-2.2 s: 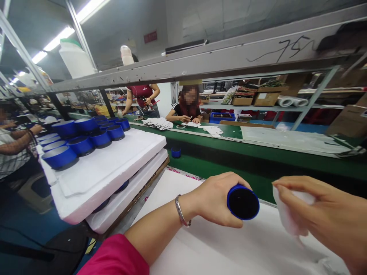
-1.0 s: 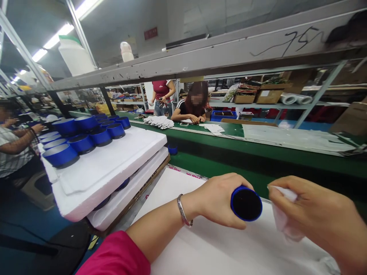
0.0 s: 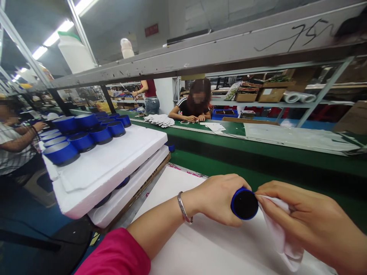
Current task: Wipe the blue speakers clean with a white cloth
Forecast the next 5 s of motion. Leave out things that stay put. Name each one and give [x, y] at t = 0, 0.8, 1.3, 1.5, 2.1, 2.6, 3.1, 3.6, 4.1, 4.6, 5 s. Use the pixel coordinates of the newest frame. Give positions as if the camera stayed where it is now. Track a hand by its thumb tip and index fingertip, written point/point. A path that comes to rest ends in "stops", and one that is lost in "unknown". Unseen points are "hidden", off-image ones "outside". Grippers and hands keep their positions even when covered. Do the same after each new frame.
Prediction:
blue speaker with black top: [244, 204] [243, 199] [241, 189] [238, 182] [238, 177] [233, 178] [231, 175] [242, 173] [237, 170] [237, 169] [248, 179]
white cloth: [285, 231] [269, 210] [263, 202] [246, 203] [251, 199] [255, 195] [242, 191] [261, 193] [250, 190] [267, 184] [272, 187]
left hand: [242, 220]/[250, 197] [243, 220]/[249, 193] [254, 213]/[249, 184] [249, 208]/[245, 178] [258, 206]/[242, 181] [250, 200]/[231, 182] [248, 198]/[229, 178] [259, 205]/[239, 166] [260, 202]/[242, 170] [228, 150]/[239, 163] [244, 172]/[246, 167]
right hand: [255, 194]/[254, 202] [260, 195]/[257, 195] [252, 191]/[242, 186] [244, 200]/[230, 198] unknown

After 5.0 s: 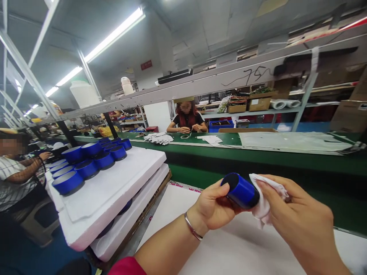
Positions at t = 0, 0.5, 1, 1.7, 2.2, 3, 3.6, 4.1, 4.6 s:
blue speaker with black top: [240, 191] [231, 194] [238, 201] [232, 204] [241, 205] [244, 203] [222, 183] [235, 197] [226, 198]
white cloth: [265, 197] [247, 205] [280, 207] [250, 210] [267, 212] [283, 205] [287, 214] [291, 225] [241, 215]
left hand: [233, 185]/[238, 180] [229, 192]/[237, 182] [243, 224]/[233, 186] [250, 232]/[243, 197] [244, 220]/[242, 197] [237, 209]/[247, 192] [228, 197]/[214, 162] [264, 240]/[227, 168] [246, 223]/[239, 185]
right hand: [257, 180]/[254, 179] [246, 201]/[242, 195] [262, 189]/[258, 187] [246, 204]/[236, 201] [252, 200]/[248, 192] [269, 187]/[269, 185] unknown

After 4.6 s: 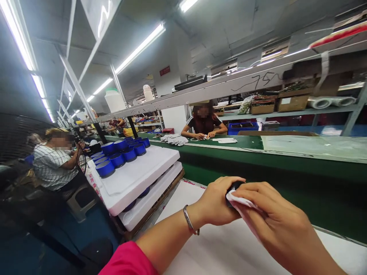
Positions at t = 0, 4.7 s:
blue speaker with black top: [234, 194] [186, 161]
blue speaker with black top: [120, 145] [243, 187]
left hand: [251, 219]/[247, 183] [259, 219]/[252, 185]

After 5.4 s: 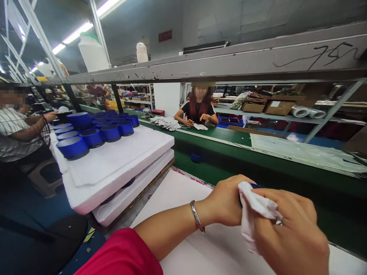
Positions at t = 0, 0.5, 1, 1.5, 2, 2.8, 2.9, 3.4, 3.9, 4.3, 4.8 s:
white cloth: [253, 211] [265, 215] [270, 207] hidden hidden [292, 209] [294, 209] [280, 202] [283, 204] [276, 204] [267, 204]
blue speaker with black top: [249, 196] [249, 197] [251, 201] [257, 197] [249, 190] [268, 194] [268, 192] [259, 196] [262, 194] [253, 195] [252, 193]
left hand: [263, 225]/[258, 192] [265, 229]/[254, 192] [268, 234]/[253, 193] [292, 238]/[257, 176] [291, 242]/[251, 181] [266, 197]/[265, 179] [261, 189]/[263, 183] [253, 181]/[261, 183] [252, 176]/[259, 180] [254, 178]/[261, 181] [255, 180]/[255, 173]

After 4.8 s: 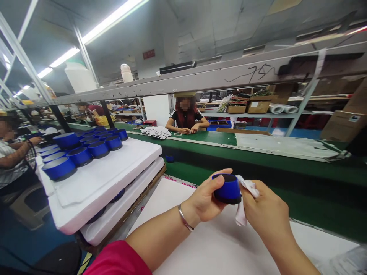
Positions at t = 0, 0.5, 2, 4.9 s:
white cloth: [244, 197] [264, 197] [278, 209] [247, 202]
blue speaker with black top: [227, 189] [233, 186] [245, 200] hidden
left hand: [224, 176]/[230, 170] [221, 174]/[233, 170] [221, 199]/[244, 212] [240, 221]/[235, 184]
right hand: [239, 181]/[243, 190] [255, 179]/[262, 180] [262, 192]/[267, 185] [232, 201]/[227, 195]

